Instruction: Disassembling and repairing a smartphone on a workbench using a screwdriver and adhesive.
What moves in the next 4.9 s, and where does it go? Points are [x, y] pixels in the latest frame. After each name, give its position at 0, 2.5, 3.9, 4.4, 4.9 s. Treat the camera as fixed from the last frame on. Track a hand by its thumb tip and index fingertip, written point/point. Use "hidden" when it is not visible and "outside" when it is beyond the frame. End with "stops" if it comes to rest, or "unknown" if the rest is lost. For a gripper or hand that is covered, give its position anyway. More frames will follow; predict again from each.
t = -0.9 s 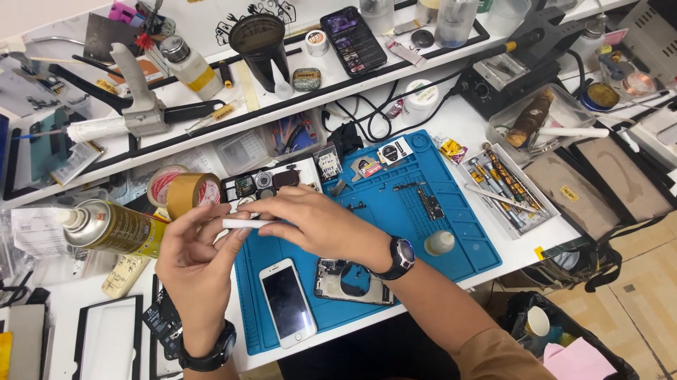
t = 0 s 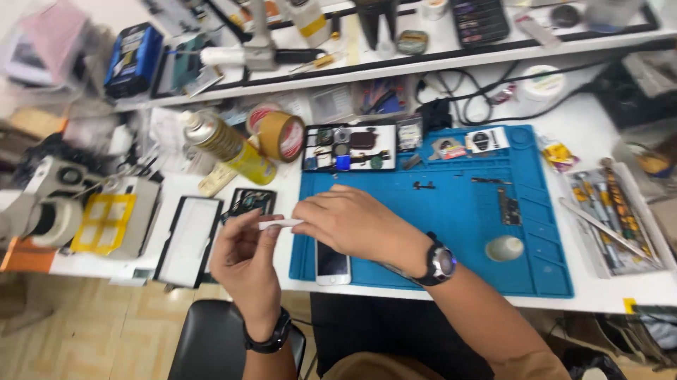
small white paper roll: [279, 224] [369, 295] [255, 124] [257, 112] [323, 295]
brown packing tape roll: [282, 136] [282, 136] [261, 109] [256, 110] [257, 124]
left hand: [278, 223]/[259, 211] [268, 89]/[269, 97] [259, 111]/[250, 109] [184, 144]/[181, 145] [284, 267]/[279, 262]
right hand: [295, 231]/[306, 224] [376, 283]/[367, 283] [292, 128]/[272, 125] [267, 128]/[270, 122] [332, 293]/[325, 299]

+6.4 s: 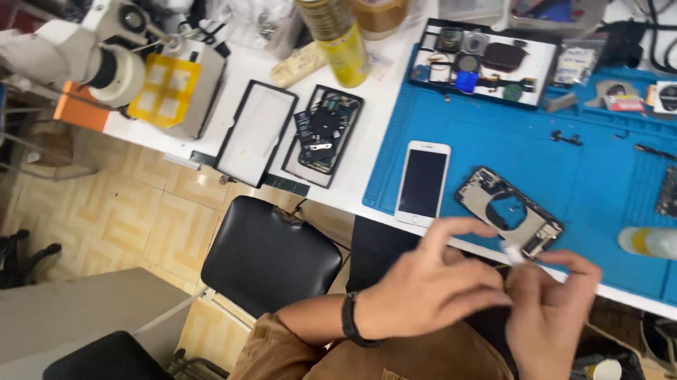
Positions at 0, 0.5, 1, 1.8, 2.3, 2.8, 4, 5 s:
small white paper roll: [513, 254] [542, 285] [536, 293] hidden hidden [480, 286] [270, 123] [287, 97]
white iPhone: [422, 184] [422, 184] [422, 184] [422, 184] [422, 184] [427, 181] [232, 148] [256, 141]
thin yellow rubber band: [508, 286] [532, 306] hidden hidden hidden [467, 288] hidden [281, 94]
translucent white sheet: [255, 133] [255, 133] [255, 133] [225, 63] outside hidden hidden hidden
left hand: [495, 295]/[495, 285] [502, 320]/[511, 306] [501, 307]/[511, 291] [229, 82]/[218, 72] outside [450, 203]/[407, 165] [239, 173]/[212, 148] unknown
right hand: [526, 271]/[541, 263] [557, 287]/[556, 280] [546, 298]/[555, 289] unknown

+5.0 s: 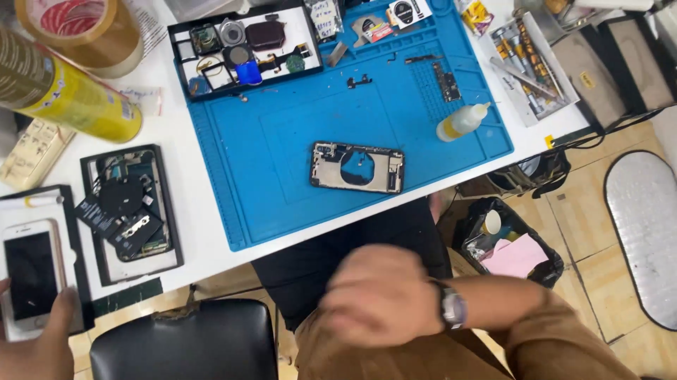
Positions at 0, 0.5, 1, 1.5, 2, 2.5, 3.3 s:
white iPhone: [24, 277] [45, 258] stops
phone back housing with round hole: [357, 168] [357, 168] [357, 168] [349, 161] [355, 180] [356, 183] [345, 152]
small squeeze bottle with yellow label: [462, 122] [469, 98] hidden hidden hidden hidden outside
right hand: [331, 321]/[325, 307] [462, 110]/[486, 84] outside [412, 186]/[423, 132] [391, 194]/[389, 134] [391, 192]/[390, 138] [359, 198]/[397, 157]

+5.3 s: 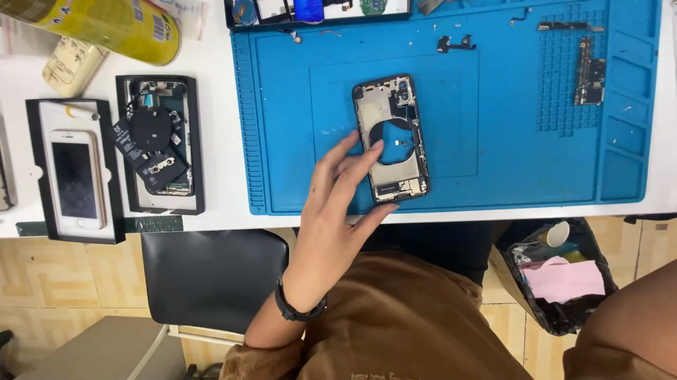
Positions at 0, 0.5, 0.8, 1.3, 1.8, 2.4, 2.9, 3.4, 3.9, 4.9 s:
phone back housing with round hole: [391, 138] [391, 129] [389, 128] [382, 119] [386, 119] [381, 119] [383, 124] [393, 123] stops
yellow and silver screwdriver: hidden hidden hidden [415, 149] [404, 148] [398, 172] [407, 182] [426, 178] [431, 170] outside
left hand: [392, 202]/[379, 148] [385, 195]/[366, 150] [386, 193]/[367, 146] [377, 185]/[357, 136] [380, 184]/[364, 137] [376, 185]/[358, 135] [375, 189]/[364, 144] [400, 184]/[388, 150] [397, 182]/[386, 149] [431, 193]/[424, 168]

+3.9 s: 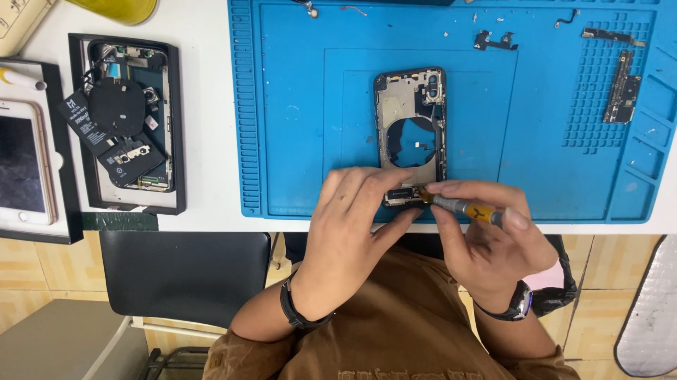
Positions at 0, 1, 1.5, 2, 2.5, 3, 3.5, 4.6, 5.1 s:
yellow and silver screwdriver: [471, 210] outside outside outside outside outside hidden [555, 198] [455, 252]
tiny metal screw piece: hidden hidden hidden [604, 143] [588, 146] stops
left hand: [417, 207]/[411, 173] [447, 218]/[448, 195] [552, 175]/[594, 153] [569, 165]/[606, 144] [581, 165]/[609, 144] [555, 173]/[606, 149] [508, 256]/[488, 243] [411, 204]/[401, 181] [404, 204]/[395, 185]
right hand: [442, 204]/[512, 216] [660, 182]/outside [665, 156]/outside [663, 153]/outside [652, 157]/outside [670, 153]/outside unknown

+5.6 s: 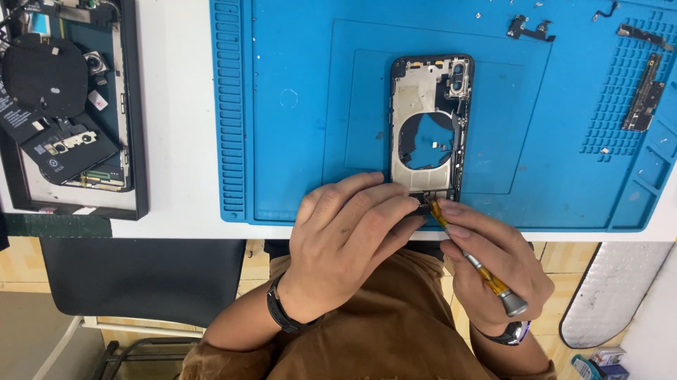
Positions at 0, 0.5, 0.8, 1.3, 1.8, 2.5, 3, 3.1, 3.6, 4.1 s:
yellow and silver screwdriver: [476, 262] [462, 266] [458, 263] [509, 275] [674, 246] [557, 228] [520, 246] [499, 248] [528, 279] [533, 289]
left hand: [422, 214]/[410, 200] [419, 211]/[409, 201] [419, 210]/[409, 201] [422, 213]/[412, 203] [431, 216]/[427, 198] [431, 215]/[428, 195] [434, 229]/[431, 214] [448, 296]/[447, 272] outside [468, 272]/[487, 257]
right hand: [439, 241]/[453, 227] [434, 240]/[447, 230] [435, 242]/[447, 230] [486, 252]/[504, 244] [644, 238]/outside [522, 211]/[629, 251] [485, 227]/[563, 277] [459, 224]/[526, 279] [488, 276]/[559, 296] [515, 283]/[566, 301]

